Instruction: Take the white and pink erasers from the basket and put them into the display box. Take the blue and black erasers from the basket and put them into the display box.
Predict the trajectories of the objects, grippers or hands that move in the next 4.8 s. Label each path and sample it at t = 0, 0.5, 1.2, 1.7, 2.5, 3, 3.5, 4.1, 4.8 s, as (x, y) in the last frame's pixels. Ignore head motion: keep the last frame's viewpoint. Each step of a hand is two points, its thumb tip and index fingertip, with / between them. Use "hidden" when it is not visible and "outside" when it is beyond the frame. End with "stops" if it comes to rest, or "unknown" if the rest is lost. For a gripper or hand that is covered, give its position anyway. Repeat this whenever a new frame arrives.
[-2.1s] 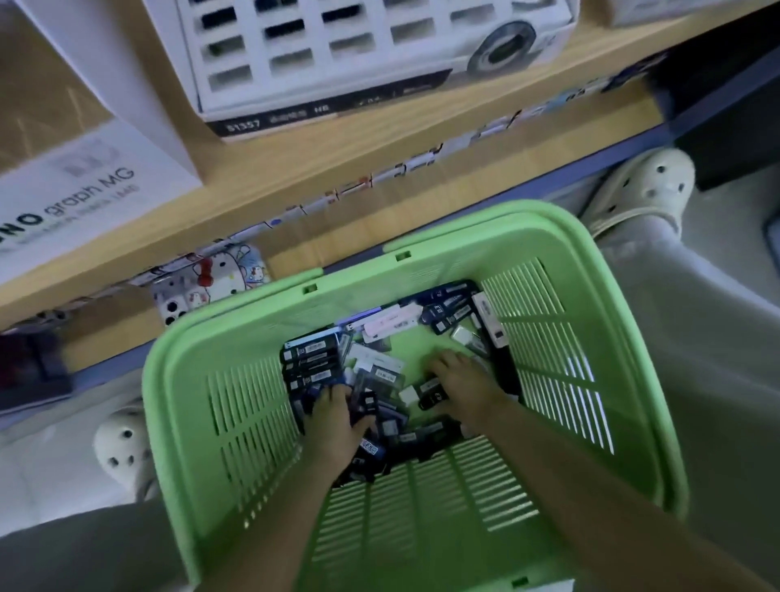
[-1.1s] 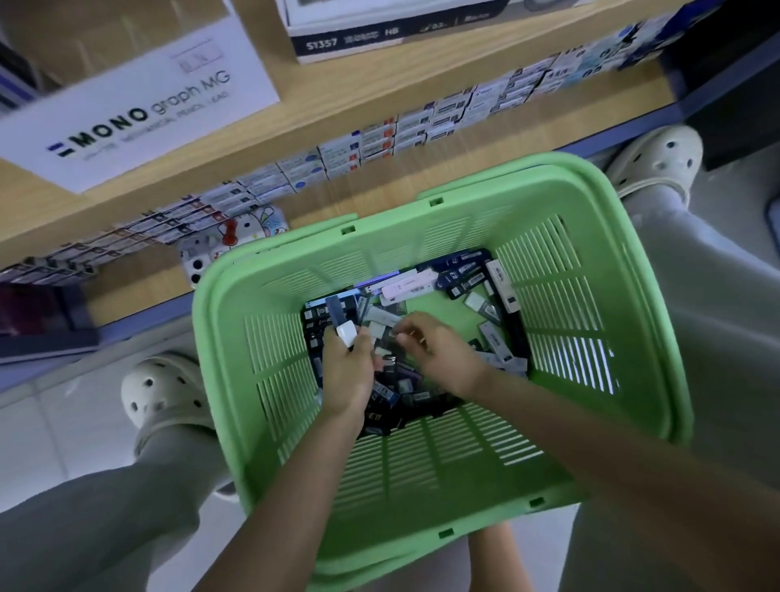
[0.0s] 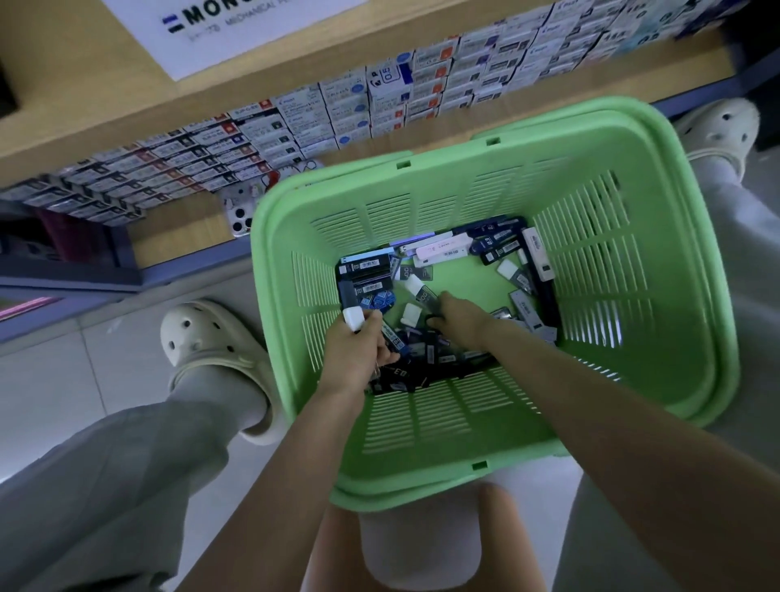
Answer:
grey case with white cap: (422, 294) (442, 252) (462, 283) (477, 264) hidden outside outside hidden hidden
translucent pale grey case: hidden hidden hidden (417, 262) outside outside outside outside hidden
grey case with white cap: (412, 317) (415, 269) (443, 327) (429, 324) outside outside outside outside outside
black case with blue stripe: (391, 337) (425, 332) (402, 281) (357, 258) outside outside outside outside outside
slim case with blue cap: hidden hidden (365, 277) (282, 253) outside hidden outside outside hidden
grey case with white cap: (355, 319) (396, 316) (388, 306) (335, 276) outside outside outside outside outside
left hand: (375, 312)/(381, 320) (425, 306)/(432, 313) (431, 276)/(456, 277) (402, 226)/(415, 241) outside unknown
right hand: (428, 319)/(438, 315) (421, 287)/(424, 280) (451, 304)/(452, 309) (449, 278)/(427, 363) outside outside outside outside unknown

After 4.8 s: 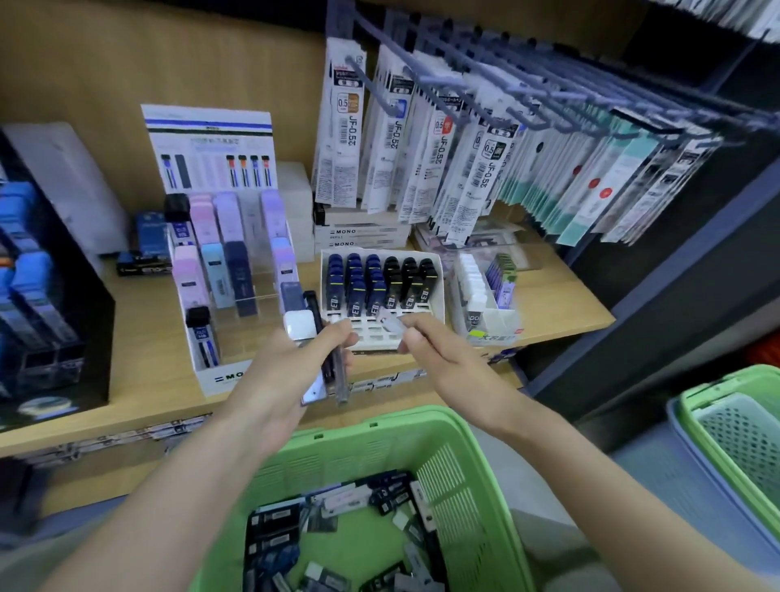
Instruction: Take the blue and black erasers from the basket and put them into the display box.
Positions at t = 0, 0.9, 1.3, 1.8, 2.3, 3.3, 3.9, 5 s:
translucent pale grey case: (391, 323) (271, 227) (248, 206) (252, 209) (253, 218) stops
grey case with white cap: (340, 372) (192, 386) (166, 362) (180, 340) (184, 317) (455, 315) (495, 303) hidden
black case with blue stripe: (317, 323) (153, 324) (129, 304) (138, 286) (122, 274) (333, 330) (395, 336) (415, 373)
slim case with blue cap: (292, 299) (114, 298) (82, 274) (96, 261) (73, 260) (317, 283) (383, 305) (414, 328)
grey case with white cap: (300, 327) (134, 333) (105, 308) (120, 291) (104, 289) (315, 312) (380, 331) (400, 351)
left hand: (349, 319)/(355, 332) (179, 310)/(185, 307) (149, 283)/(149, 282) (155, 265)/(166, 263) (136, 246)/(166, 252) (351, 303)/(357, 306) (415, 321)/(420, 323) (429, 334)/(436, 352)
right hand: (399, 327)/(387, 339) (302, 207)/(294, 208) (267, 182)/(264, 174) (248, 191)/(250, 189) (194, 260)/(206, 281) (440, 318)/(456, 296) (512, 287)/(507, 274) (422, 326)/(421, 333)

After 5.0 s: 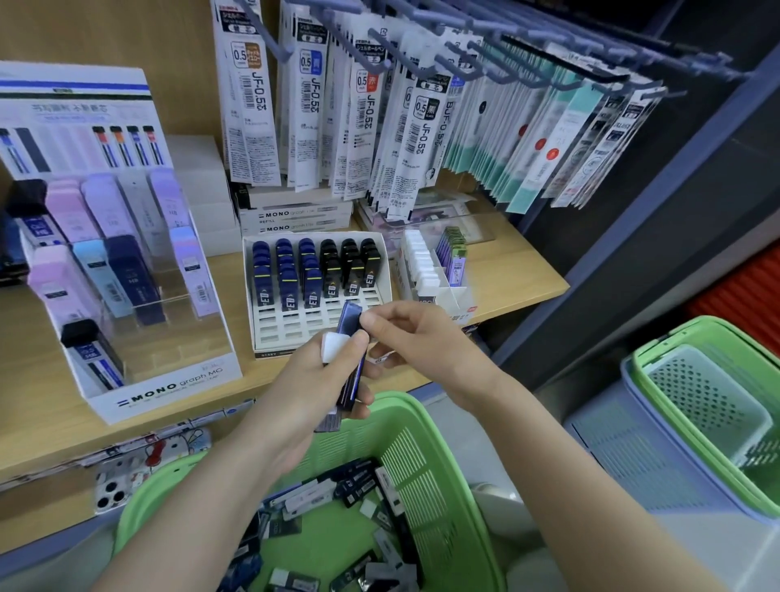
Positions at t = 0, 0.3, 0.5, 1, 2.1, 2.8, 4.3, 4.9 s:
black case with blue stripe: (353, 372) (362, 354) (332, 351) (222, 277) (130, 347) hidden hidden hidden
slim case with blue cap: (349, 321) (336, 326) (298, 321) (119, 313) outside (79, 334) outside outside
grey case with white cap: (334, 349) (320, 354) (281, 353) (85, 349) outside outside outside outside
left hand: (365, 326)/(377, 345) (356, 333)/(367, 351) (317, 327)/(321, 339) (130, 333)/(120, 346) outside (39, 330)/(67, 362) outside outside
right hand: (358, 317)/(357, 326) (366, 305)/(375, 315) (341, 319)/(342, 307) (239, 257)/(238, 243) (114, 324)/(108, 305) (106, 332)/(89, 325) outside outside

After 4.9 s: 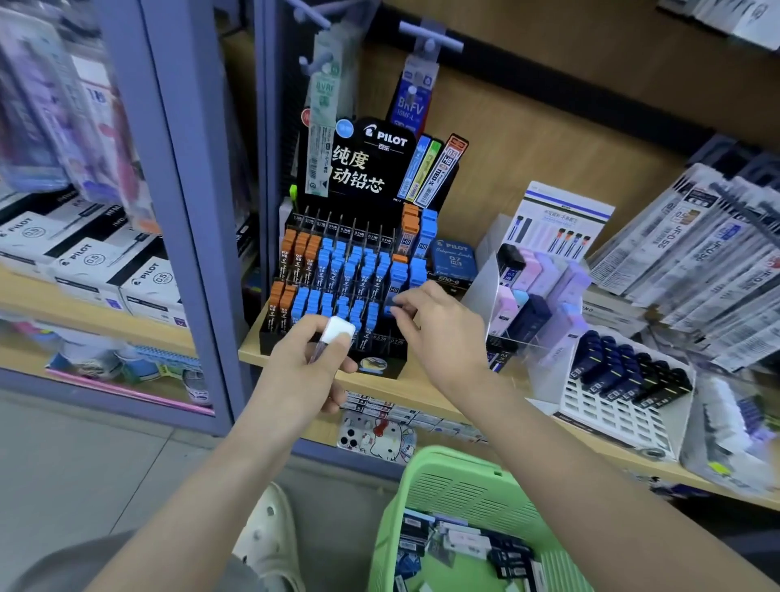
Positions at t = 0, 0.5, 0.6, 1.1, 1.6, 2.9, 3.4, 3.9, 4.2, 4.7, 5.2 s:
slim case with blue cap: (395, 315) (388, 333) stops
grey case with white cap: (335, 333) (437, 386) (460, 392) (648, 472) outside (764, 450) hidden hidden hidden hidden hidden
iridescent purple case: hidden hidden hidden hidden hidden hidden hidden hidden hidden (455, 581) outside
rounded black case: hidden hidden hidden hidden hidden outside outside outside outside (537, 582) (537, 582)
left hand: (344, 327)/(352, 330) (429, 386)/(429, 388) (445, 393)/(442, 397) (627, 445)/(617, 465) (728, 449)/(753, 429) (680, 481)/(666, 462) outside outside outside (458, 566)/(456, 567) outside
right hand: (395, 303)/(393, 298) (441, 373)/(430, 385) (453, 405)/(450, 388) (639, 469)/(660, 472) outside (725, 507)/(717, 499) outside outside outside outside outside

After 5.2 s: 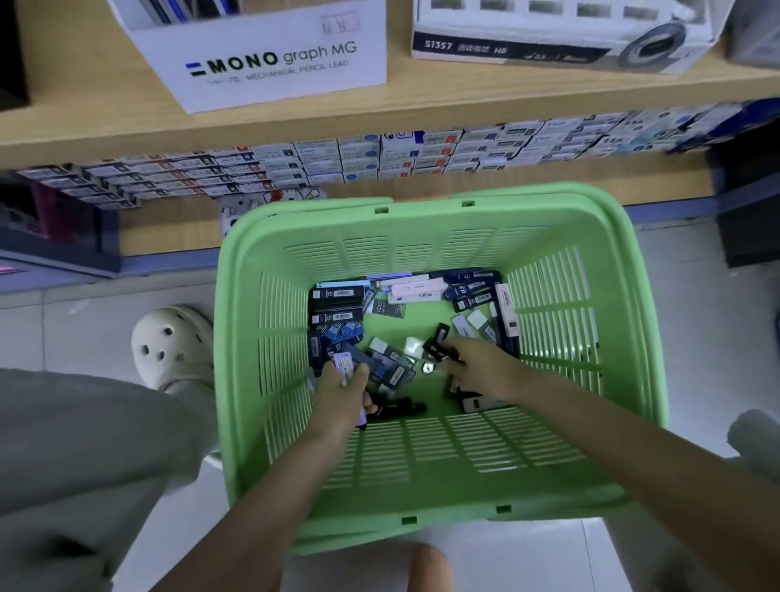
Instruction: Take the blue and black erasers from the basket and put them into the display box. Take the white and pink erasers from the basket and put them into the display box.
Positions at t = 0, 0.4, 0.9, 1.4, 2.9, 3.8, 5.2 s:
iridescent purple case: (347, 376) (373, 355) (331, 340) (321, 334) (295, 348) (63, 306) outside
rounded black case: (441, 353) (392, 350) (360, 366) (349, 362) (322, 366) (178, 372) (575, 15)
grey case with white cap: (418, 350) (381, 328) (348, 325) (340, 319) (323, 325) (116, 225) outside
flat lavender case: (464, 330) (464, 330) (466, 332) (423, 342) (396, 332) hidden outside
grey case with white cap: (483, 326) (483, 326) (483, 326) (483, 326) (397, 346) (763, 426) outside
left hand: (363, 365)/(358, 367) (382, 336)/(395, 337) (354, 328)/(362, 330) (347, 322)/(353, 326) (351, 324)/(358, 349) (257, 274)/(239, 281) outside
right hand: (438, 360)/(441, 360) (390, 359)/(404, 361) (465, 348)/(473, 323) (427, 344)/(429, 337) (395, 318)/(399, 314) unknown

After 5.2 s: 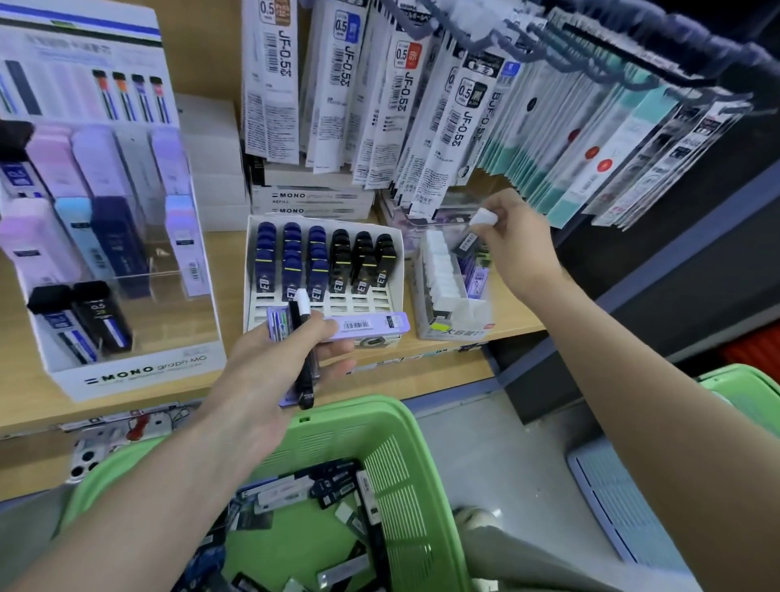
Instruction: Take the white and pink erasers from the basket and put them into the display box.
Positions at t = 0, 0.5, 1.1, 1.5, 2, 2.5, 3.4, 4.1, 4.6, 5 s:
iridescent purple case: (279, 328) (295, 328) (297, 330) (267, 325) (164, 335) outside outside hidden hidden hidden
rounded black case: (302, 360) (317, 360) (317, 360) (294, 359) (197, 376) outside outside (50, 470) (232, 407) (286, 397)
grey case with white cap: (303, 304) (318, 306) (320, 312) (292, 305) (196, 306) outside outside (112, 385) (460, 286) (459, 302)
flat lavender case: (366, 326) (379, 327) (386, 321) (361, 313) (297, 310) (146, 255) (182, 301) (192, 299) stops
grey case with white cap: (474, 233) (459, 241) (457, 240) hidden hidden hidden hidden hidden hidden hidden
left hand: (342, 319)/(334, 318) (352, 324)/(346, 323) (355, 324)/(348, 324) (331, 311)/(319, 310) (253, 324)/(238, 316) (47, 316)/(34, 321) outside (75, 322)/(146, 361) (258, 361)/(256, 400) (301, 359)/(307, 367)
right hand: (477, 218)/(480, 208) (461, 229)/(458, 224) (467, 209)/(467, 197) (390, 294)/(384, 298) (324, 315)/(311, 269) (185, 215)/(168, 197) (184, 273)/(192, 267) (124, 335)/(113, 341) (475, 265)/(480, 258) (464, 294)/(465, 292)

